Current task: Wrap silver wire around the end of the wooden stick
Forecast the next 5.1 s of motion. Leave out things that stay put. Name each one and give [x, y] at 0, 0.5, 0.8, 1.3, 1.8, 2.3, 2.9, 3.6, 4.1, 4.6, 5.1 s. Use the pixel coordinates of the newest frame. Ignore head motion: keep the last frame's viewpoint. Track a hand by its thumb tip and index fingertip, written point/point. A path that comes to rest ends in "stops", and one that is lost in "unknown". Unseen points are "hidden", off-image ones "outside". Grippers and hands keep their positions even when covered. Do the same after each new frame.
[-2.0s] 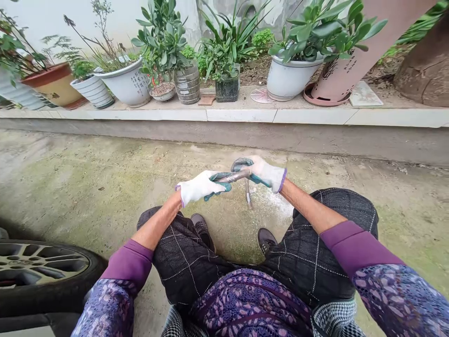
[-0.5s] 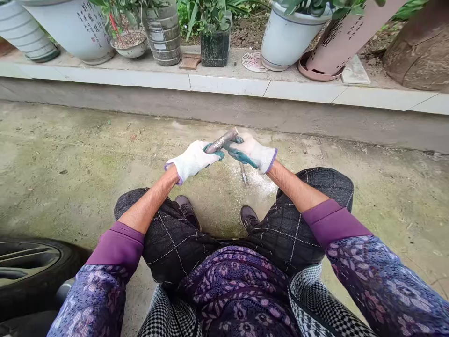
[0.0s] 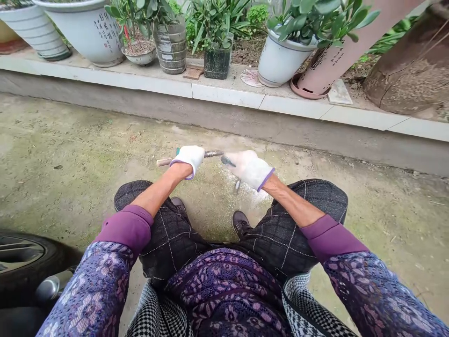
wooden stick with silver-wrapped end: [191, 157] [205, 158] [196, 163] [206, 163] [217, 163] [231, 162] [228, 181] [213, 160] [205, 150] [213, 165] [214, 160]
right hand: [227, 163]/[226, 164] [222, 160]/[218, 163] [219, 174]/[217, 177] [226, 179]/[228, 184] [223, 171]/[224, 171] [242, 160]/[248, 167] [242, 165]/[239, 166] [237, 174]/[234, 176] [226, 171]/[220, 174] [244, 162]/[242, 161] [237, 168]/[232, 171]

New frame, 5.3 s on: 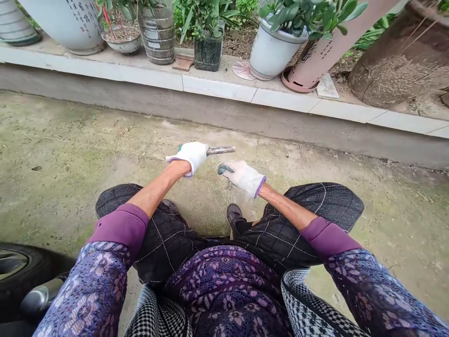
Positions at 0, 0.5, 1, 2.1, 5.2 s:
wooden stick with silver-wrapped end: [201, 154] [213, 167] [204, 158] [207, 159] hidden
left hand: [203, 154]/[202, 155] [213, 167]/[215, 168] [206, 160]/[208, 160] [208, 159]/[210, 160] unknown
right hand: [221, 172]/[220, 175] [238, 162]/[233, 164] [222, 172]/[219, 175] [224, 170]/[220, 173] [238, 151]/[230, 150]

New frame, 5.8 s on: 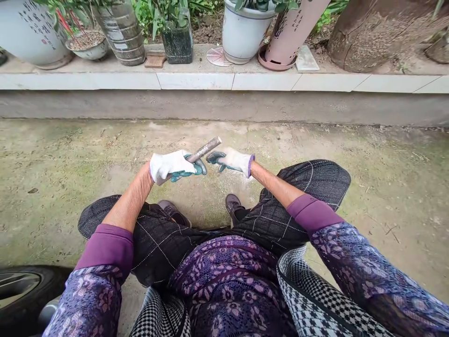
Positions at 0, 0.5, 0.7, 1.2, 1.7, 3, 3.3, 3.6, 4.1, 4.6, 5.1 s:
wooden stick with silver-wrapped end: [192, 159] [164, 142] [149, 133] [127, 132] [157, 134] [173, 147] [156, 144] [172, 152] [158, 144] [175, 140] [166, 149]
stick spool of silver wire: [218, 169] [218, 169] [218, 169] [225, 168] [236, 167] stops

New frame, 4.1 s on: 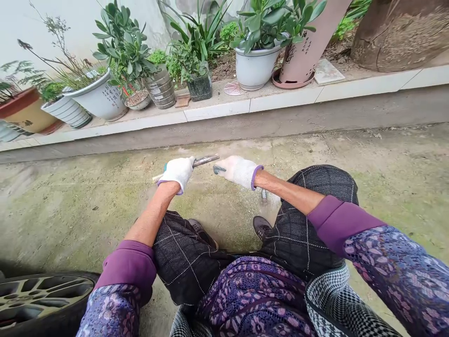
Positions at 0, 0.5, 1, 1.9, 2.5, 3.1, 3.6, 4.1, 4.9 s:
wooden stick with silver-wrapped end: [186, 167] [199, 163] [193, 171] [203, 162] [198, 160] [208, 165] [201, 171] [201, 162] [199, 160]
left hand: [190, 166]/[191, 165] [203, 164]/[203, 162] [198, 170]/[199, 170] [209, 163]/[208, 162] [212, 160]/[212, 164] [213, 166]/[213, 165] [204, 172]/[206, 171] [212, 166]/[214, 158] [208, 150]/[211, 152]
right hand: [217, 172]/[218, 174] [221, 155]/[217, 159] [220, 173]/[220, 174] [208, 156]/[219, 160] [215, 158]/[213, 163] [224, 152]/[219, 155] [222, 168]/[223, 169] [219, 168]/[217, 171] [211, 164]/[210, 162]

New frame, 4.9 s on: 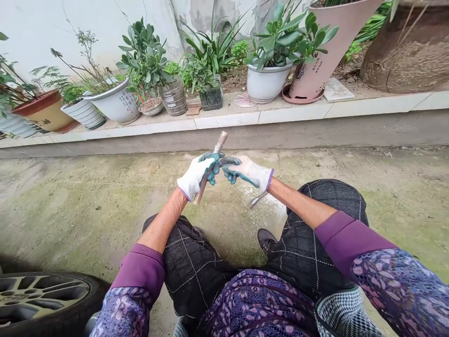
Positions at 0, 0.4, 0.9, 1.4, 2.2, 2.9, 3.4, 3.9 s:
wooden stick with silver-wrapped end: [210, 167] [209, 170] [213, 184] [211, 170] [201, 171] [205, 171] [211, 183] [213, 174]
left hand: [220, 158]/[222, 160] [220, 171]/[218, 169] [223, 186]/[223, 183] [224, 173]/[223, 159] [212, 173]/[211, 171] [214, 171]/[214, 166] [213, 183]/[217, 183] [227, 176]/[226, 168]
right hand: [221, 172]/[220, 170] [229, 171]/[227, 175] [233, 170]/[230, 173] [225, 174]/[226, 175] [224, 179]/[223, 181] [226, 187]/[220, 191] [232, 176]/[231, 177] [227, 175]/[225, 177]

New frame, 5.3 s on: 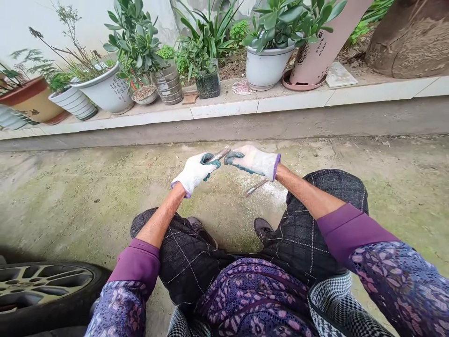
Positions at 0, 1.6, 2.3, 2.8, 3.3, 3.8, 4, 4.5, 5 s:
wooden stick with silver-wrapped end: [204, 166] [208, 161] [208, 165] [215, 180] [207, 177] [212, 172] [202, 163] [133, 157] [180, 156]
left hand: [218, 164]/[215, 165] [220, 160]/[217, 164] [220, 159]/[222, 167] [215, 181]/[216, 180] [207, 177]/[209, 175] [223, 175]/[224, 169] [209, 154]/[214, 152] [123, 139]/[131, 148] [184, 139]/[187, 149]

